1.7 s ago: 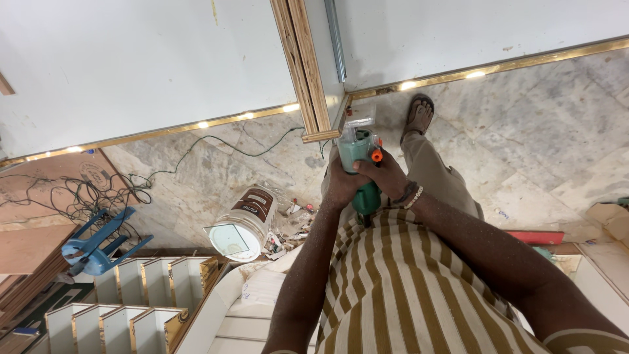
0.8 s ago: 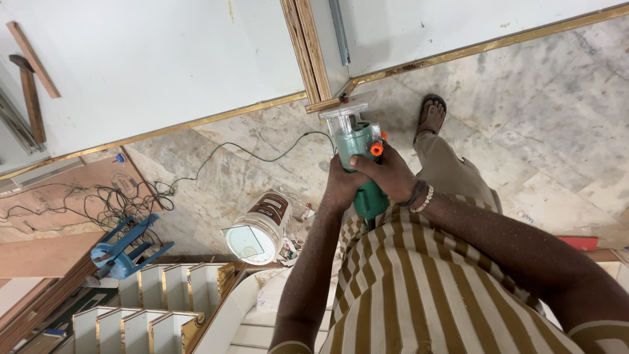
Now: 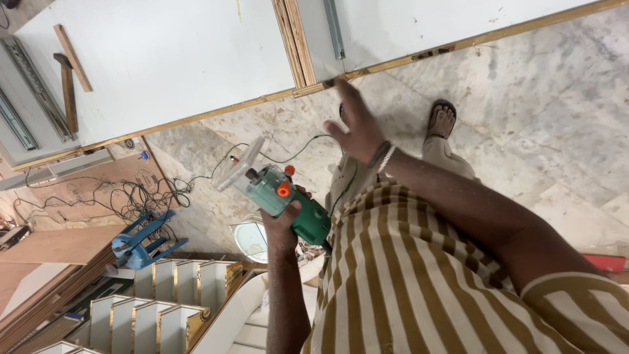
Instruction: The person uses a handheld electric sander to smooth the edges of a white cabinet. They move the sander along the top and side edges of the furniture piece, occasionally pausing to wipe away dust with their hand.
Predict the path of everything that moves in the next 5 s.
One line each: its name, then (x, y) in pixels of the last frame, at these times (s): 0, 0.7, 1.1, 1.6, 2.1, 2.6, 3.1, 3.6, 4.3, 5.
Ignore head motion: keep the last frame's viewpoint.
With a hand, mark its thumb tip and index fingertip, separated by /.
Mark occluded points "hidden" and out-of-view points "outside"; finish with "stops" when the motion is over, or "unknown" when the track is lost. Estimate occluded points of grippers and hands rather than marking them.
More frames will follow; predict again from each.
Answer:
green handheld electric trimmer (sander): (277, 195) (284, 180) (289, 167) (312, 157) (312, 165) (349, 151) (352, 116) stops
left hand: (298, 204)/(291, 184) (307, 190)/(297, 171) (313, 175)/(299, 161) (340, 164)/(317, 151) (336, 169)/(322, 159) (366, 165)/(358, 147) (365, 139)/(357, 128) (365, 135)/(362, 120) stops
right hand: (329, 122)/(341, 78) (343, 119)/(347, 85) (351, 101)/(358, 80) (352, 76)/(360, 65) (344, 79)/(341, 59) (363, 150)/(355, 129) (349, 113)/(362, 89) (351, 106)/(359, 88) stops

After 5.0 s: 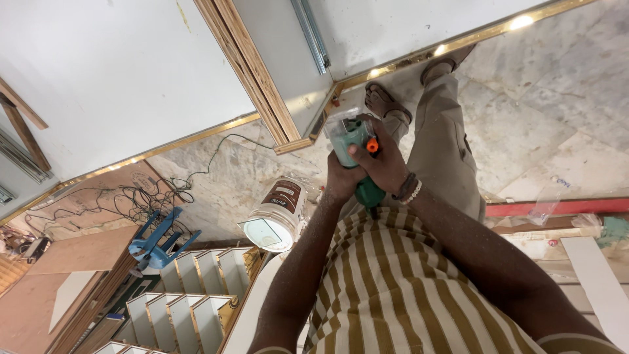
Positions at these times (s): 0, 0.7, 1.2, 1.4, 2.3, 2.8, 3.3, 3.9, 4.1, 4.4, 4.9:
green handheld electric trimmer (sander): (354, 149) (352, 153) (355, 153) (353, 151) (348, 148) (351, 147) (347, 145) (342, 151) (358, 174) (359, 202) (344, 220)
left hand: (369, 164)/(362, 146) (366, 163)/(362, 145) (368, 165)/(366, 147) (368, 166)/(365, 145) (363, 165)/(361, 151) (364, 165)/(360, 145) (361, 160)/(359, 146) (356, 163)/(356, 144) (371, 197)/(369, 168) (378, 227)/(368, 196) (376, 235)/(355, 208)
right hand: (351, 150)/(356, 119) (348, 151)/(355, 122) (351, 151)/(355, 126) (351, 151)/(355, 126) (342, 150)/(348, 124) (339, 145)/(349, 119) (335, 144)/(345, 117) (335, 153)/(344, 126) (366, 191)/(368, 158) (406, 163)/(401, 136) (383, 121)/(383, 89)

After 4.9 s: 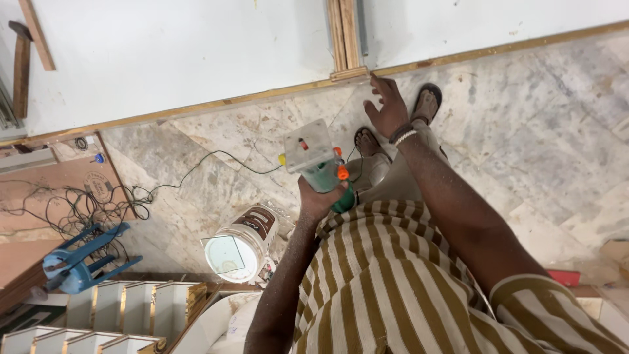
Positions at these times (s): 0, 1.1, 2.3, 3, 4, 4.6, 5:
green handheld electric trimmer (sander): (320, 169) (360, 106) (353, 105) (343, 103) (351, 116) stops
left hand: (345, 185)/(331, 162) (370, 121)/(365, 109) (361, 118)/(361, 110) (344, 119)/(346, 109) (357, 127)/(359, 118) (363, 126)/(362, 116) (365, 127)/(364, 116)
right hand: (367, 104)/(371, 75) (359, 103)/(368, 84) (346, 99)/(362, 81) (340, 98)/(356, 82) (346, 109)/(360, 92) (349, 108)/(360, 92) (351, 108)/(360, 92)

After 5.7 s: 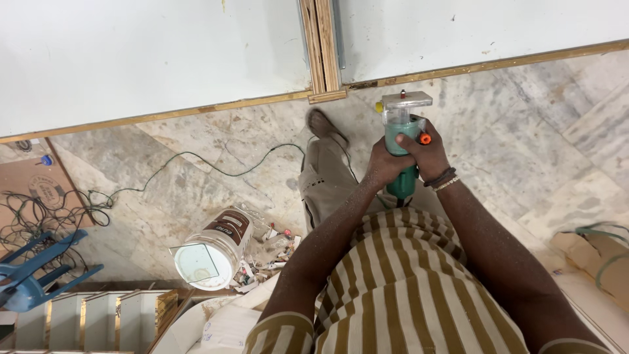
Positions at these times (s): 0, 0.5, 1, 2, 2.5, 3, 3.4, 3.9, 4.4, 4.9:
green handheld electric trimmer (sander): (402, 140) (405, 140) (404, 140) (398, 137) (416, 140) (417, 138) (416, 138) (410, 138) stops
left hand: (415, 158)/(407, 141) (416, 157)/(407, 137) (418, 153)/(407, 138) (413, 152)/(399, 139) (427, 157)/(414, 140) (433, 152)/(420, 138) (431, 153)/(419, 139) (425, 152)/(410, 139) (422, 154)/(407, 140) (419, 153)/(406, 143)
right hand: (400, 138)/(406, 120) (397, 136)/(411, 114) (397, 133)/(409, 113) (393, 129)/(404, 119) (412, 133)/(422, 119) (414, 129)/(423, 118) (411, 131)/(421, 118) (404, 130)/(417, 119) (401, 131)/(412, 125) (400, 129)/(410, 119)

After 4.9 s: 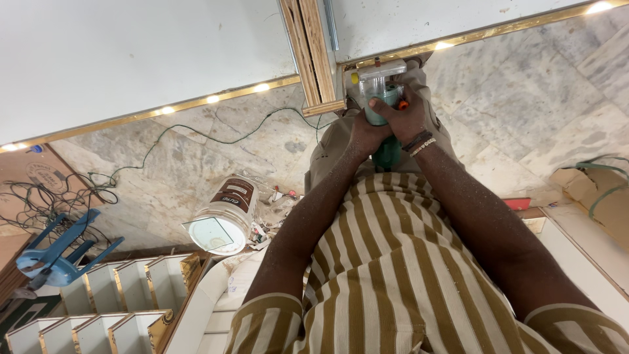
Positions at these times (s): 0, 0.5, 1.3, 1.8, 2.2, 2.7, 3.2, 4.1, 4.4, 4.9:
green handheld electric trimmer (sander): (381, 108) (378, 107) (377, 108) (377, 108) (387, 107) (395, 109) (386, 105) stops
left hand: (397, 125)/(384, 113) (394, 125)/(383, 114) (393, 125)/(382, 116) (392, 125)/(382, 114) (400, 125)/(391, 109) (409, 125)/(398, 109) (402, 125)/(392, 115) (398, 123)/(388, 109) stops
right hand: (374, 101)/(386, 88) (371, 101)/(383, 90) (370, 101)/(383, 91) (369, 101)/(382, 90) (380, 104)/(393, 88) (389, 101)/(401, 83) (379, 100)/(391, 84) (374, 103)/(388, 85) stops

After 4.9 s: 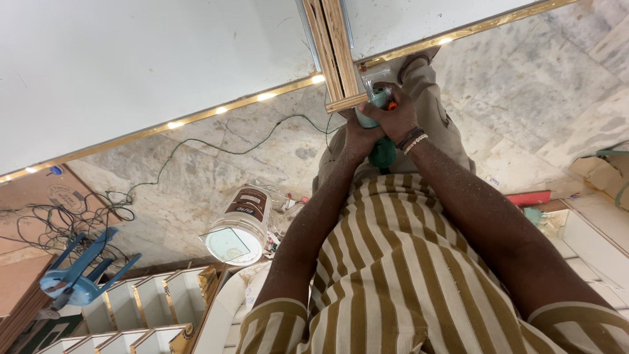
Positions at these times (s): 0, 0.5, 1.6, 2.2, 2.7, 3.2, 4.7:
green handheld electric trimmer (sander): (374, 110) (373, 110) (400, 142) (398, 155) (460, 134) (544, 78) outside
left hand: (387, 125)/(377, 109) (385, 123)/(378, 109) (419, 163)/(400, 137) (429, 166)/(408, 150) (496, 138)/(467, 126) (580, 87)/(556, 66) outside
right hand: (362, 107)/(375, 90) (360, 107)/(374, 90) (428, 110)/(427, 81) (457, 81)/(458, 39) (561, 58)/(581, 13) outside outside

